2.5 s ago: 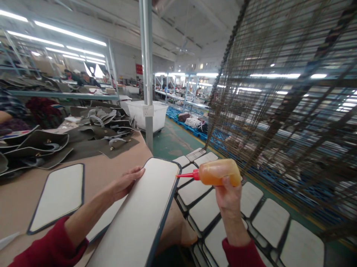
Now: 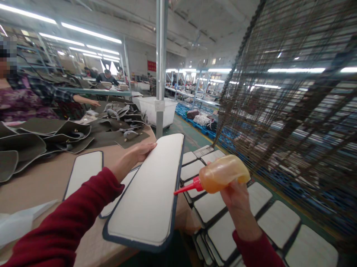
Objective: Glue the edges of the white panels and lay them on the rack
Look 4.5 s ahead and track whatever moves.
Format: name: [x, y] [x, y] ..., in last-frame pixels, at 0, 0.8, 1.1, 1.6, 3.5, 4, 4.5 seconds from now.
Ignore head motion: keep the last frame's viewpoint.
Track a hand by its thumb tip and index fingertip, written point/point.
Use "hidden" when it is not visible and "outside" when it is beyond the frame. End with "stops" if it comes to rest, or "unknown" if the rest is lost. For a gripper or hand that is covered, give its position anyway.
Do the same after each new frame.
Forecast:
glue bottle with red nozzle: [222, 174] [221, 179] [220, 179] [220, 178] [209, 190] [198, 183] [181, 178]
white panel with dark border: [152, 189] [149, 183] [149, 183] [149, 179] [154, 163] [158, 163] [163, 162]
left hand: [159, 147]/[161, 147] [154, 147]/[158, 146] [151, 147]/[155, 145] [145, 146]/[148, 144] [134, 150]/[138, 147] unknown
right hand: [231, 177]/[226, 158] [232, 182]/[226, 162] [231, 183]/[225, 162] [229, 182]/[228, 164] [212, 194]/[222, 182] [208, 180]/[199, 177] [189, 174]/[183, 171]

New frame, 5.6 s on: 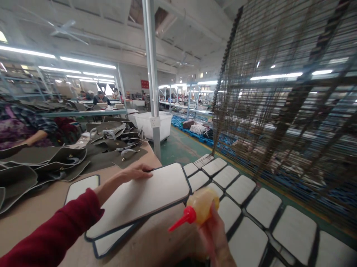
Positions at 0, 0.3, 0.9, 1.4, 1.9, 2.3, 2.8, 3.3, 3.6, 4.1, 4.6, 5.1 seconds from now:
glue bottle with red nozzle: [201, 204] [228, 175] [228, 180] [230, 186] [229, 188] [230, 191] [231, 194] [233, 193] [231, 188] [228, 186] [222, 190] [217, 193]
white panel with dark border: [142, 197] [135, 209] [131, 214] [133, 214] [130, 212] [128, 212] [127, 215] [133, 225] [137, 224] [140, 223] [141, 225] [143, 224]
left hand: [156, 177]/[158, 179] [148, 185]/[154, 188] [147, 189]/[156, 192] [148, 189]/[154, 193] [146, 188]/[152, 192] [144, 187]/[150, 192] [142, 187]/[151, 188] [146, 188]/[153, 189] [148, 190]/[155, 190] [148, 193]/[155, 191] [149, 193]/[152, 194] [149, 191]/[153, 193]
right hand: [213, 199]/[205, 193] [238, 176]/[234, 167] [238, 181]/[232, 166] [241, 189]/[232, 167] [240, 193]/[231, 165] [242, 196]/[232, 168] [243, 201]/[239, 177] [241, 197]/[242, 183] [238, 191]/[240, 178] [235, 189]/[236, 180] [227, 192]/[232, 182] [221, 195]/[225, 182]

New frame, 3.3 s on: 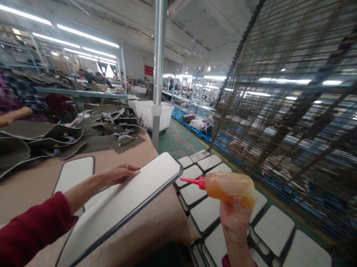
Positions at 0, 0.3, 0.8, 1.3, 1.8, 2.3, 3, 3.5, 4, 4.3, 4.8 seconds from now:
glue bottle with red nozzle: [228, 188] [226, 182] [224, 181] [217, 184] [212, 186] [209, 189] [207, 193] [206, 194] [204, 196] [200, 197] [207, 185]
white panel with dark border: [126, 206] [130, 206] [133, 205] [134, 207] [136, 207] [136, 211] [143, 201] [148, 190] [148, 182] [146, 179] [139, 181]
left hand: [142, 174]/[149, 175] [143, 176]/[150, 176] [144, 178]/[150, 178] [144, 178]/[147, 180] [145, 177]/[148, 180] [145, 176]/[148, 178] [150, 168]/[151, 171] [153, 160]/[153, 164] [150, 157]/[150, 160] [148, 156]/[147, 158] [144, 156]/[140, 158]
right hand: [235, 192]/[238, 179] [233, 186]/[236, 175] [230, 184]/[232, 175] [222, 186]/[227, 177] [216, 188]/[220, 177] [213, 192]/[218, 178] [213, 196]/[214, 179] [213, 198]/[212, 177] [208, 199]/[210, 178] [206, 201]/[208, 179] [220, 183]/[209, 176]

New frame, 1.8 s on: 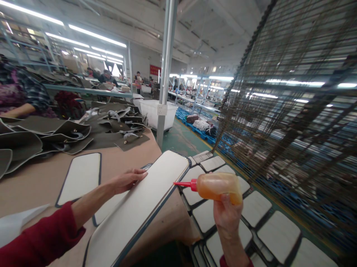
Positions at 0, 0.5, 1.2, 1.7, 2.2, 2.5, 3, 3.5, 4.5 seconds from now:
glue bottle with red nozzle: [218, 187] [216, 190] [213, 194] [213, 195] [210, 197] [206, 198] [214, 186] [243, 170] [209, 168]
white panel with dark border: [142, 204] [142, 208] [149, 199] [153, 188] [153, 181] [152, 177] [145, 179] [144, 187] [152, 194]
left hand: [151, 175]/[154, 178] [152, 174]/[154, 176] [156, 166]/[157, 169] [159, 159]/[158, 162] [156, 156]/[156, 158] [154, 154]/[153, 156] [150, 155]/[147, 156] [148, 169]/[149, 168] [158, 171]/[159, 170]
right hand: [223, 190]/[227, 178] [220, 193]/[224, 180] [220, 197]/[221, 180] [220, 199]/[219, 179] [215, 200]/[216, 179] [213, 201]/[215, 180] [227, 185]/[216, 177] [255, 172]/[253, 164] [216, 170]/[222, 162]

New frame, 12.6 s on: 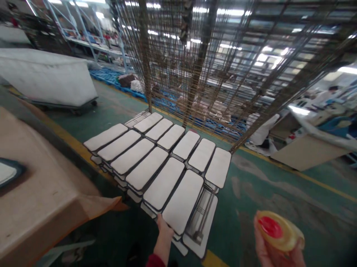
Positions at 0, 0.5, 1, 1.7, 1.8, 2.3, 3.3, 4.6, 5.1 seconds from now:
glue bottle with red nozzle: [278, 232] [205, 194] [117, 148] [86, 130] [76, 125] [40, 104] hidden hidden hidden
white panel with dark border: [7, 173] [7, 173] [7, 173] outside outside outside hidden hidden hidden

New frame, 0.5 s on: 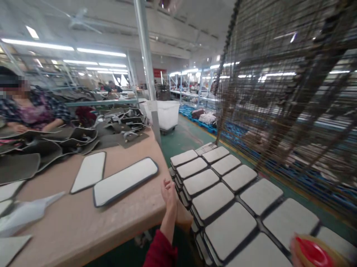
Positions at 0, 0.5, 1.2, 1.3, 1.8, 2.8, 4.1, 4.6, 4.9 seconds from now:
glue bottle with red nozzle: outside [226, 185] [214, 168] [211, 164] [203, 152] [214, 150] [224, 158] [220, 160] [216, 161]
white panel with dark border: [126, 181] [126, 181] [125, 180] [126, 180] [125, 181] [136, 184] [132, 190] [131, 186] [128, 183]
left hand: [171, 183]/[166, 179] [143, 171]/[141, 165] [141, 170]/[139, 165] [141, 171]/[139, 166] [144, 163]/[144, 165] [161, 170]/[162, 173] [159, 166]/[157, 171] [158, 161]/[154, 166] [157, 159]/[154, 165]

